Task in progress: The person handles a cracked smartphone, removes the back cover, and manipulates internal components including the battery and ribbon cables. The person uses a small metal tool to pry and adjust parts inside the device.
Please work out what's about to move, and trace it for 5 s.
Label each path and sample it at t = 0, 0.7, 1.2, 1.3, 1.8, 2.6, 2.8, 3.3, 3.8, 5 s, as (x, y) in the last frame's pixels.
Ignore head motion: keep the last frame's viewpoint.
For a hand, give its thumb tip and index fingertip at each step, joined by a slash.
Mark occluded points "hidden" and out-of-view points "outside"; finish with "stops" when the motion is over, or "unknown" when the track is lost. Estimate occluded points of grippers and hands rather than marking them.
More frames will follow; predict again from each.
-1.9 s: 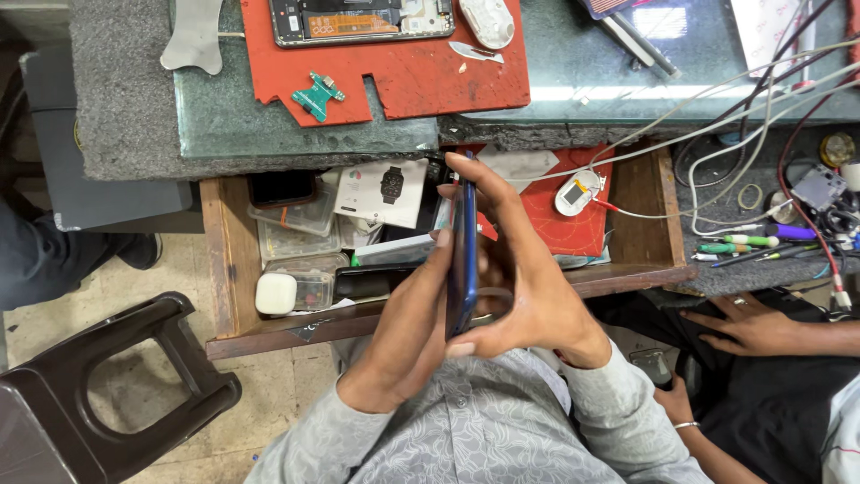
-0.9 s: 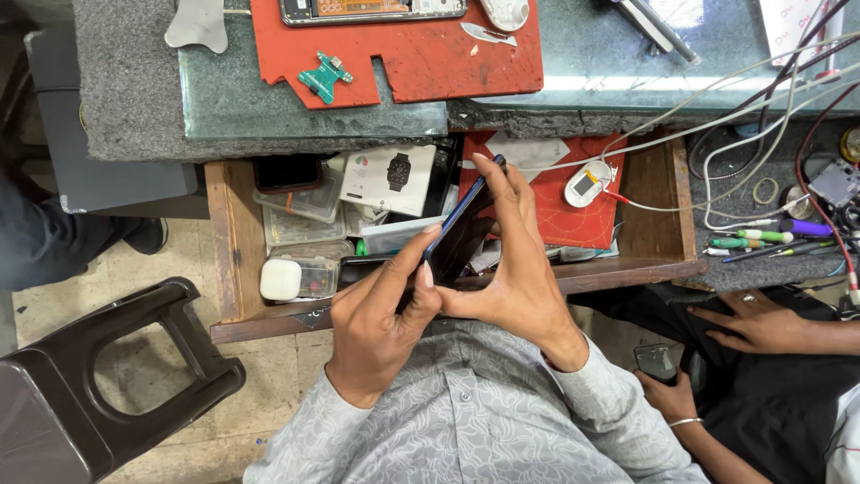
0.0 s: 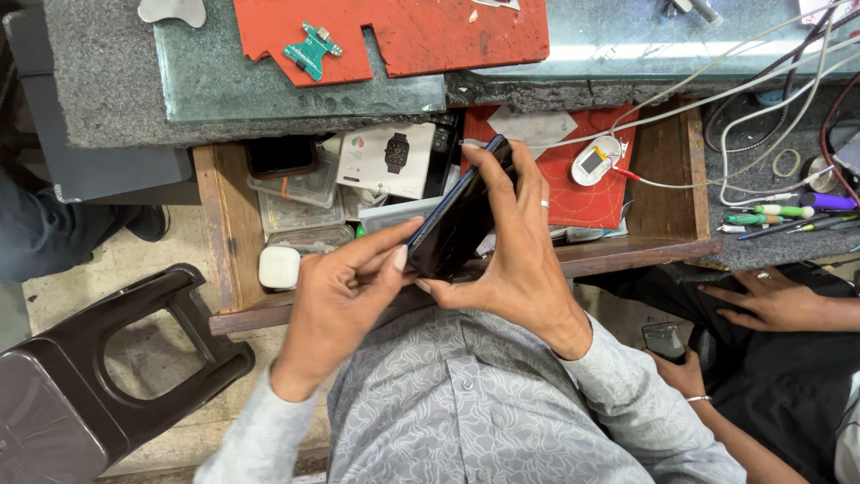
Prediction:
cracked black smartphone: (460, 212) (459, 223) (445, 223) (445, 222) (441, 230) (467, 195) (463, 184) (422, 178) (416, 187) (414, 249)
dark blue phone back cover: hidden hidden hidden hidden hidden hidden hidden (439, 171) (421, 179) (439, 245)
left hand: (405, 260)/(417, 221) (422, 238)/(439, 195) (429, 208)/(436, 197) (429, 203)/(436, 197) (431, 190)/(425, 214) (512, 236)/(440, 103) (502, 218)/(443, 107) (468, 202)/(342, 99) (448, 206)/(330, 125) (452, 286)/(350, 167)
right hand: (426, 289)/(474, 148) (417, 297)/(491, 165) (421, 306)/(471, 166) (420, 305)/(471, 165) (422, 313)/(456, 179) (467, 319)/(416, 188) (482, 306)/(516, 155) (492, 266)/(489, 204) (479, 268)/(472, 201) (491, 314)/(459, 229)

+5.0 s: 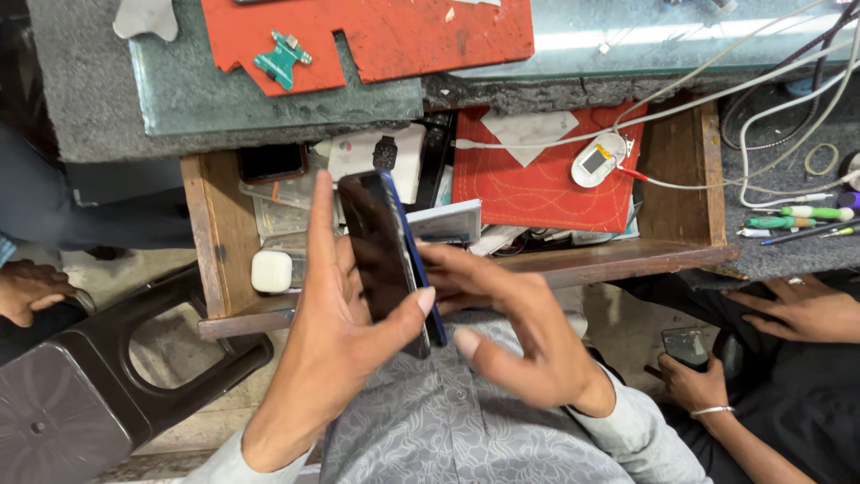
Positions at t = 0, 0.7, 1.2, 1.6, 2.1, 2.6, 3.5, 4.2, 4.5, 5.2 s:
cracked black smartphone: (386, 262) (419, 327) (430, 346) (427, 337) (445, 294) (465, 253) (468, 254) (485, 203) (474, 197) (474, 195)
left hand: (424, 300)/(324, 177) (436, 382)/(380, 256) (435, 403)/(400, 277) (435, 405)/(405, 260) (435, 365)/(404, 222) (445, 305)/(444, 207) (418, 211)/(490, 230) (429, 180)/(490, 172) (420, 175)/(483, 175) (417, 175)/(478, 172)
right hand: (464, 330)/(433, 241) (467, 312)/(450, 264) (485, 316)/(462, 292) (481, 331)/(461, 271) (469, 289)/(470, 225) (480, 251)/(488, 190) (514, 205)/(509, 159) (512, 188)/(493, 174) (492, 174)/(475, 169) (495, 172)/(474, 164)

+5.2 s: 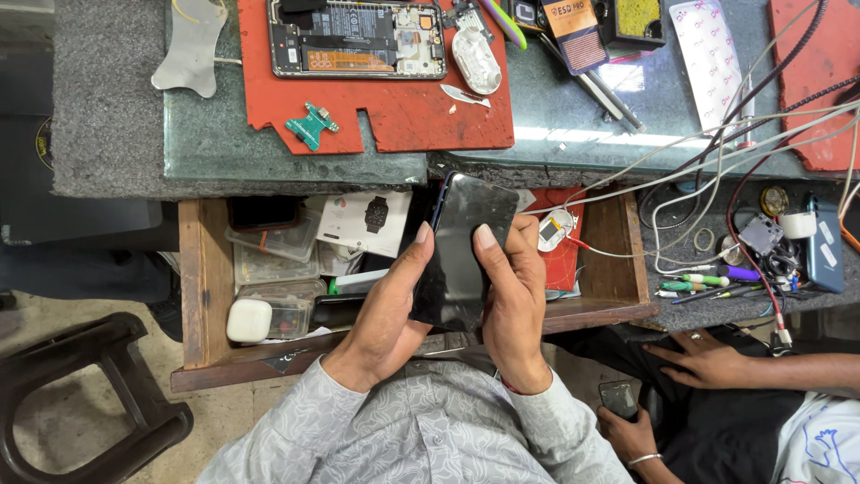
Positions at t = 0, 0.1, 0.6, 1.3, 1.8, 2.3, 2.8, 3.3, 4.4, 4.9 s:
cracked black smartphone: (464, 253) (463, 253) (465, 252) (481, 241) (480, 242) (473, 256) (467, 259) (461, 258) (452, 272) (452, 273)
left hand: (417, 235)/(462, 235) (419, 234)/(464, 235) (421, 236)/(464, 233) (440, 248)/(463, 215) (450, 249)/(468, 226) (424, 223)/(435, 210) (420, 224)/(429, 221) (412, 222)/(411, 220) (402, 263)/(392, 235) (399, 264)/(388, 231)
right hand: (484, 235)/(464, 228) (485, 235)/(464, 228) (480, 233)/(460, 225) (485, 227)/(535, 173) (482, 223)/(515, 164) (475, 235)/(505, 174) (467, 240)/(498, 176) (459, 248)/(499, 185) (452, 257)/(464, 191) (452, 257)/(464, 190)

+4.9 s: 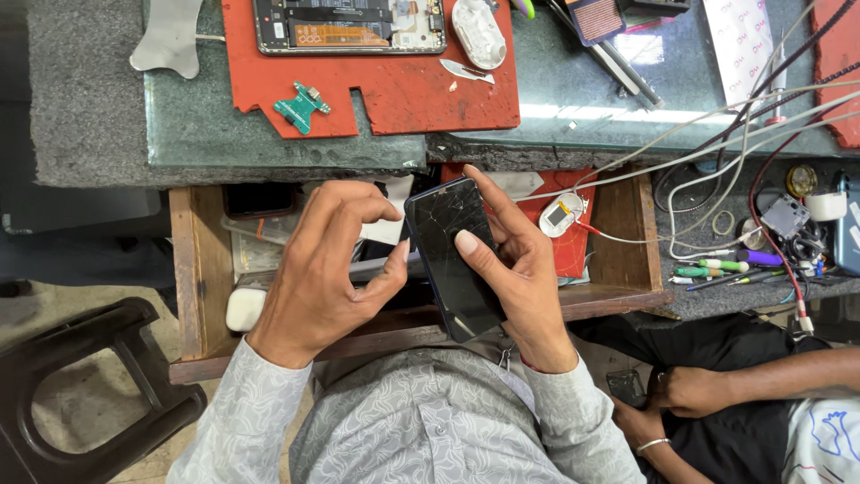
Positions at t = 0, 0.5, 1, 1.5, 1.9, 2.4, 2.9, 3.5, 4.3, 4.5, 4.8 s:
cracked black smartphone: (457, 258) (455, 258) (449, 264) (443, 273) (444, 283) (452, 270) (416, 233) (356, 224) (382, 231) stops
left hand: (401, 249)/(387, 215) (406, 249)/(392, 222) (399, 254)/(376, 242) (395, 257)/(376, 234) (396, 265)/(378, 231) (402, 261)/(386, 191) (358, 226)/(357, 172) (394, 238)/(402, 215) (420, 258)/(394, 200) (421, 257)/(392, 190) (422, 260)/(390, 191)
right hand: (457, 241)/(471, 170) (454, 242)/(468, 170) (447, 248)/(459, 178) (439, 258)/(458, 174) (444, 253)/(448, 201) (468, 236)/(484, 194) (462, 234)/(474, 203) (466, 240)/(461, 228) (442, 272)/(439, 262) stops

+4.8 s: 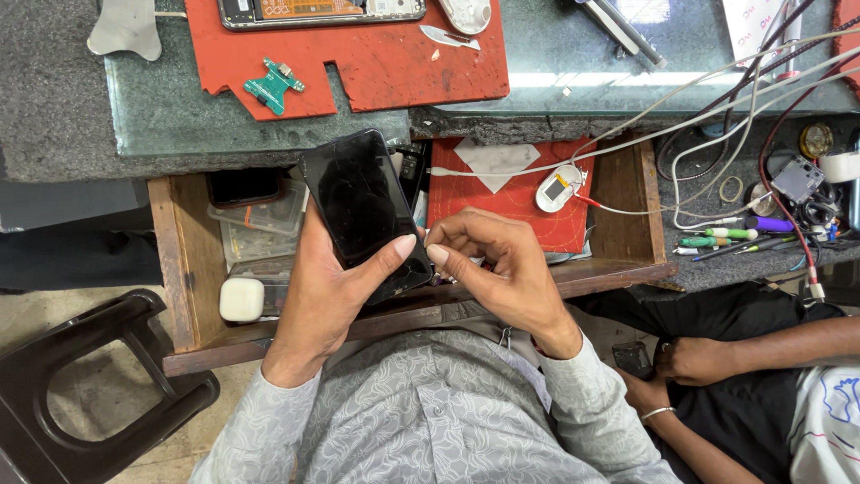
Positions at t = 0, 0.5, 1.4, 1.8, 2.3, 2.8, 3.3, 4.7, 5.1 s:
cracked black smartphone: (365, 215) (363, 217) (353, 215) (357, 220) (363, 202) (454, 244) (441, 236) (433, 224) (435, 224)
small SIM card tray: (423, 238) (425, 241) (498, 129) (538, 68) stops
left hand: (409, 242)/(373, 170) (402, 244)/(371, 185) (392, 242)/(387, 208) (361, 222)/(390, 198) (300, 224)/(370, 163) (470, 266)/(438, 183) (471, 268)/(417, 160) (455, 276)/(403, 163) (452, 280)/(409, 164)
right hand: (433, 254)/(431, 246) (442, 254)/(428, 246) (523, 176)/(506, 168) (582, 50)/(576, 30) (444, 241)/(447, 183) (472, 158)/(467, 151) (470, 226)/(473, 156) (483, 198)/(465, 167) (484, 187)/(465, 161)

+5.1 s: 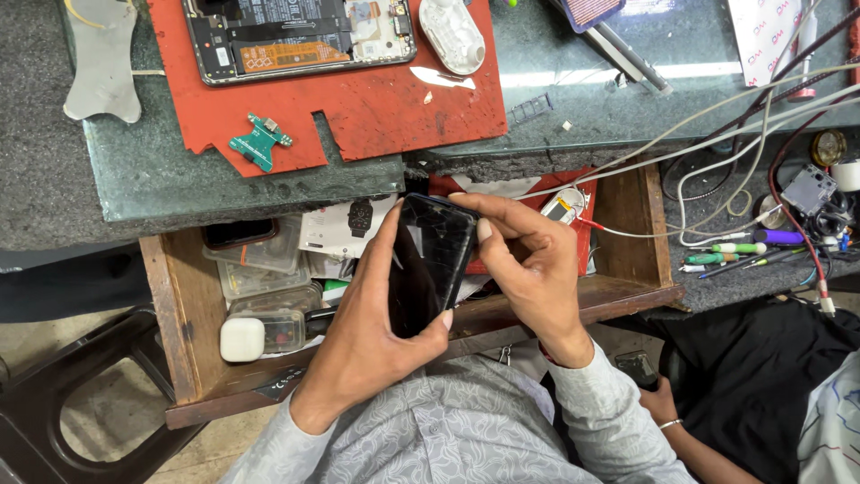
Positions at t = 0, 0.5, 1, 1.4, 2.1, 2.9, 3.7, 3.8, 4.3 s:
cracked black smartphone: (427, 263) (383, 269) (386, 267) (389, 268) (391, 276) (388, 272) (387, 274) (388, 275) (382, 281)
dark blue phone back cover: hidden (446, 271) (449, 268) (448, 271) (449, 297) (454, 279) (499, 259) (507, 245) (450, 253)
left hand: (447, 322)/(399, 202) (384, 293)/(418, 238) (389, 300)/(415, 247) (392, 305)/(418, 249) (391, 313)/(411, 234) (387, 311)/(418, 248) (395, 313)/(426, 219) (395, 315)/(427, 219) (411, 307)/(426, 253)
right hand: (478, 223)/(457, 195) (478, 224)/(472, 173) (481, 225)/(486, 167) (452, 256)/(473, 236) (432, 260)/(401, 239) (492, 198)/(514, 145) (525, 250)/(542, 171) (537, 236)/(556, 157) (480, 246)/(498, 158)

